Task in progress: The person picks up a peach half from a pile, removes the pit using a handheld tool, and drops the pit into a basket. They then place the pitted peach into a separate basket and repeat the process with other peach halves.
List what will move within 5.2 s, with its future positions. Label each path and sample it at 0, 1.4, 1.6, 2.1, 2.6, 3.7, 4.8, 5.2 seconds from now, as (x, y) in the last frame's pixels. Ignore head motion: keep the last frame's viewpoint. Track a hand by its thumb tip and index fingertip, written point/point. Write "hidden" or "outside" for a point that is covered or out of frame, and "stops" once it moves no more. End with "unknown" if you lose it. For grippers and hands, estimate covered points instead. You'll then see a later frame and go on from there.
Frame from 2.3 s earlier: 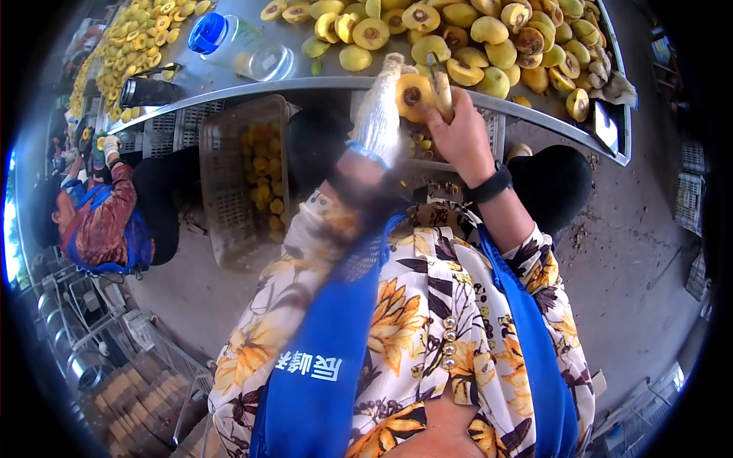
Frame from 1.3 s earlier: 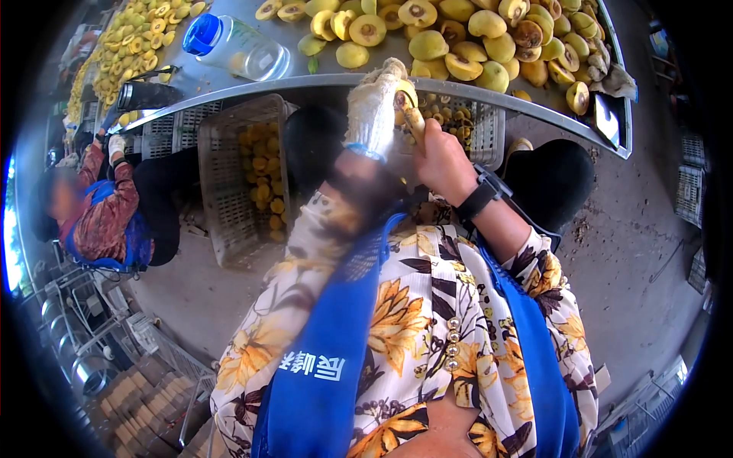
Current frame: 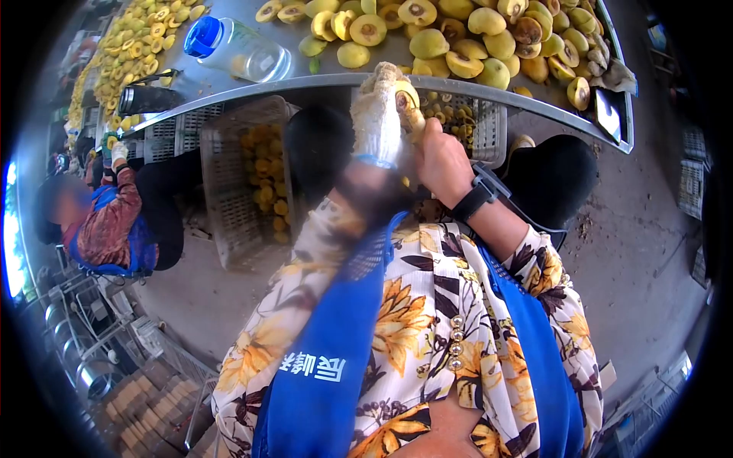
wooden-handled pitting tool: (415, 121) (407, 138) (409, 138) (410, 141) (423, 153) (453, 67) (421, 127) (410, 136)
yellow peach half: (407, 101) (405, 111) (411, 113) (405, 107) (272, 128) hidden hidden hidden
yellow peach half: (369, 30) (369, 30) (369, 30) (369, 30) (369, 30) (424, 97) (412, 99) (408, 107)
left hand: (394, 72)/(400, 74) (396, 75)/(408, 88) (405, 75)/(416, 90) (387, 70)/(407, 86) (257, 104)/(258, 117) (417, 68)/(408, 49) (419, 87)/(414, 82) (394, 74)/(414, 83)
right hand: (421, 147)/(431, 140) (405, 172)/(403, 166) (406, 174)/(405, 169) (408, 178)/(404, 170) (419, 173)/(429, 165) (435, 87)/(431, 79) (418, 149)/(427, 137) (403, 157)/(405, 154)

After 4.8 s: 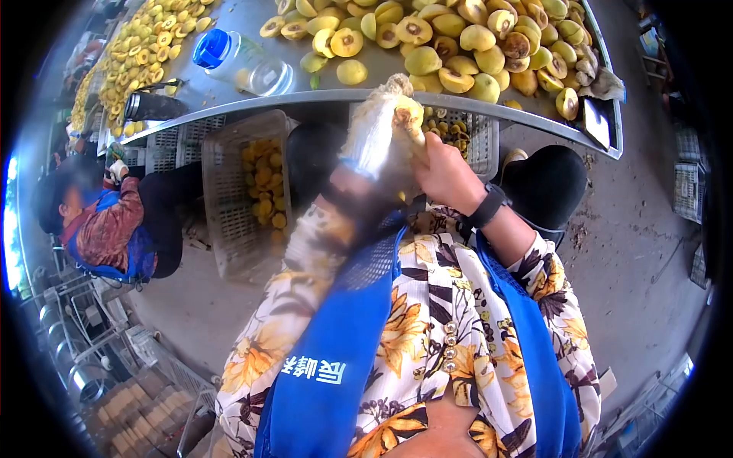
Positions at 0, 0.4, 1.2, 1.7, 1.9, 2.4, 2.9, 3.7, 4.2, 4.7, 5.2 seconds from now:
wooden-handled pitting tool: (416, 139) (406, 147) (408, 147) (413, 151) (400, 151) (415, 120) (413, 116) (414, 153) (429, 143) (426, 76) (411, 118)
yellow peach half: (352, 72) (352, 72) (352, 72) (352, 72) (351, 69) (362, 67) (402, 96) hidden hidden hidden hidden
yellow peach half: (346, 42) (346, 42) (346, 42) (346, 42) (346, 42) (346, 42) (346, 42) (346, 42) (338, 29) (394, 93) (392, 97)
left hand: (414, 101)/(410, 96) (391, 89)/(410, 97) (392, 86)/(407, 99) (269, 86)/(262, 92) (356, 63)/(343, 62) (323, 47)/(355, 49) (382, 69)/(398, 72) (272, 89)/(275, 103) (352, 40)/(351, 30) (384, 77)/(382, 75) (375, 76)/(390, 76)
right hand: (413, 160)/(421, 148) (399, 167)/(401, 165) (403, 180)/(401, 170) (407, 167)/(421, 159) (397, 170)/(409, 159) (410, 142)/(421, 123) (411, 145)/(424, 135) (420, 171)/(421, 167) (420, 158)/(431, 147) (403, 96)/(409, 80) (409, 140)/(424, 130)

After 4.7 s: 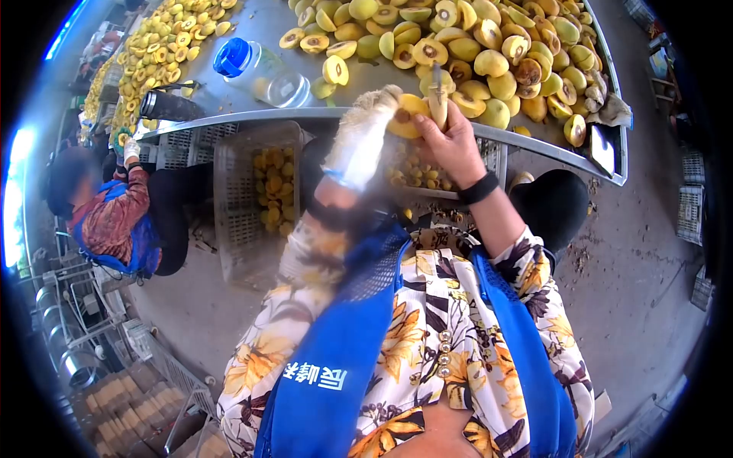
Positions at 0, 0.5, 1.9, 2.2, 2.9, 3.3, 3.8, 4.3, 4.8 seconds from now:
wooden-handled pitting tool: (439, 101) (422, 141) (432, 153) (438, 171) (426, 115) (423, 120) (413, 138) (402, 149) (399, 162)
yellow peach half: (408, 116) (406, 119) (382, 128) hidden hidden hidden hidden hidden hidden
yellow peach half: (334, 70) (334, 70) (334, 70) (334, 70) (370, 79) (393, 121) (400, 123) (389, 132) (403, 140)
peach pit with flesh: (403, 116) (407, 119) (416, 128) hidden hidden hidden hidden hidden hidden
peach pit with flesh: hidden hidden hidden hidden (368, 81) (392, 120) (401, 121) hidden hidden
left hand: (399, 101)/(398, 98) (391, 99)/(405, 99) (350, 102)/(380, 107) (275, 122)/(275, 133) (369, 77)/(354, 61) (369, 90)/(396, 98) (377, 93)/(393, 98) (388, 113)/(393, 115) (393, 123)/(396, 122)
right hand: (416, 120)/(423, 104) (419, 162)/(434, 152) (434, 178)/(422, 179) (440, 177)/(446, 170) (409, 130)/(423, 113) (412, 134)/(426, 120) (419, 162)/(428, 156) (397, 170)/(410, 168) (397, 178)/(408, 174)

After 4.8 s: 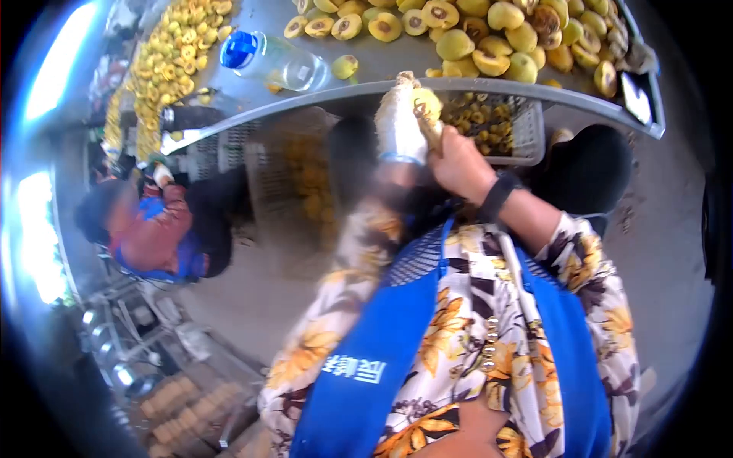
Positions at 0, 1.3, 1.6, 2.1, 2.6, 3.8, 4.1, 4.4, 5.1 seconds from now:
wooden-handled pitting tool: (429, 133) (443, 139) (443, 132) (445, 134) (470, 93) (443, 126) (451, 136) (441, 123) (436, 148)
yellow peach half: (425, 108) (442, 110) (420, 91) hidden hidden hidden hidden hidden hidden
yellow peach half: (386, 26) (386, 26) (386, 26) (386, 26) (385, 36) (437, 95) (443, 104) (402, 93) hidden
left hand: (416, 93)/(420, 91) (431, 78)/(443, 85) (394, 64)/(418, 77) (320, 59)/(312, 57) (386, 29)/(374, 28) (429, 92)/(419, 67) (419, 66)/(443, 83) (366, 77)/(399, 72) (358, 60)/(348, 56)
right hand: (429, 150)/(441, 144) (436, 170)/(439, 165) (436, 167)/(433, 157) (442, 155)/(450, 150) (455, 117)/(469, 95) (444, 148)/(455, 135) (445, 159)/(444, 160) (457, 142)/(443, 147) (443, 166)/(438, 145)

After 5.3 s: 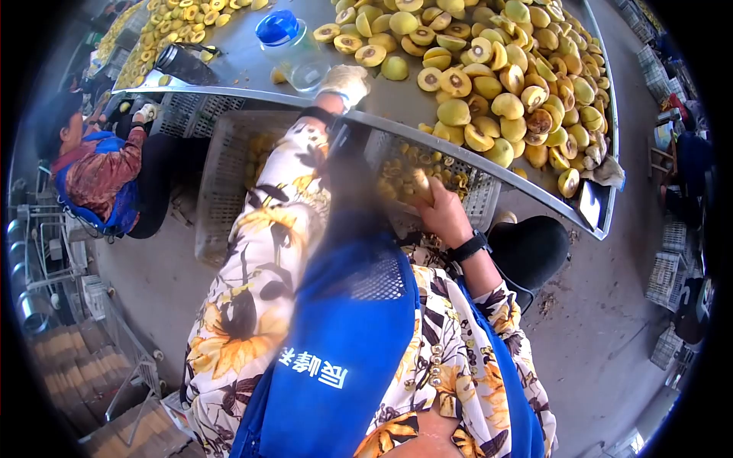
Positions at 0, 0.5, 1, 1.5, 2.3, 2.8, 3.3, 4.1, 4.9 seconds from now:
wooden-handled pitting tool: (421, 185) (426, 151) (422, 164) (420, 177) (434, 180) (426, 189) (417, 181) (431, 188) (453, 181)
greenish peach half: (348, 82) (415, 125) (421, 143) (424, 153) (392, 157) (396, 177) (390, 176) hidden hidden
yellow-green peach half: (394, 69) (394, 69) (394, 69) (394, 69) (394, 69) (394, 69) (394, 69) (396, 66) (399, 88)
left hand: (371, 87)/(366, 76) (400, 98)/(423, 114) (404, 108)/(424, 130) (419, 120)/(429, 144) (388, 128)/(400, 143) (405, 170)/(416, 152) (401, 148)/(399, 163) (410, 72)/(407, 62) (418, 86)/(413, 75)
right hand: (415, 203)/(417, 181) (420, 177)/(433, 165) (417, 190)/(429, 186) (412, 196)/(406, 201) (437, 186)/(438, 189) (427, 200)/(437, 198) (419, 194)/(437, 185) (425, 202)/(433, 189) (440, 194)/(456, 176)

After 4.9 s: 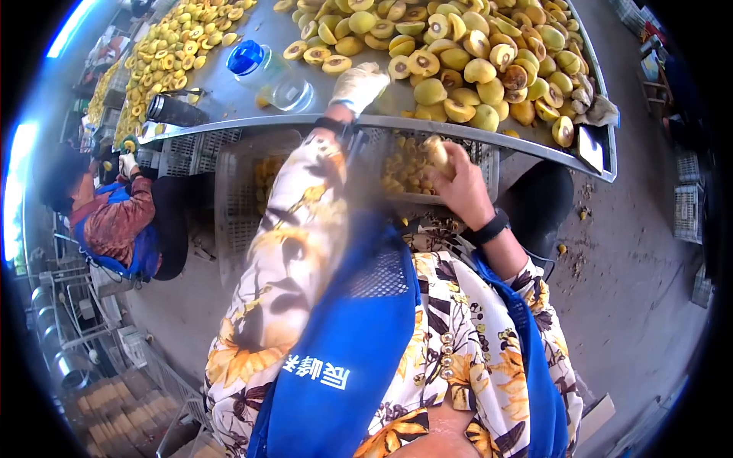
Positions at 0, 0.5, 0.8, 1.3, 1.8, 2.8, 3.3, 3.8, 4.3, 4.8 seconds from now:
wooden-handled pitting tool: (438, 155) (431, 155) (433, 150) (431, 163) (440, 161) (430, 169) (424, 167) (427, 177) (448, 169) (446, 125)
yellow-green peach half: (371, 82) (410, 169) (413, 167) (410, 148) (432, 143) (433, 140) (431, 141) hidden hidden hidden
yellow-green peach half: (429, 92) (429, 92) (429, 92) (429, 92) (429, 92) (429, 92) (429, 92) (429, 92) (435, 88) (424, 139)
left hand: (386, 75)/(380, 67) (412, 139)/(418, 131) (389, 136)/(424, 142) (387, 116)/(408, 129) (412, 119)/(432, 126) (425, 108)/(434, 121) (416, 101)/(437, 120) (307, 122)/(306, 130) (446, 87)/(437, 79) (405, 109)/(432, 120)
right hand: (428, 170)/(440, 149) (416, 174)/(423, 147) (417, 168)/(421, 152) (426, 177)/(437, 168) (435, 178)/(446, 177) (418, 188)/(419, 182) (417, 189)/(415, 188) (419, 190)/(420, 193) (438, 176)/(439, 170) (434, 135)/(440, 124)

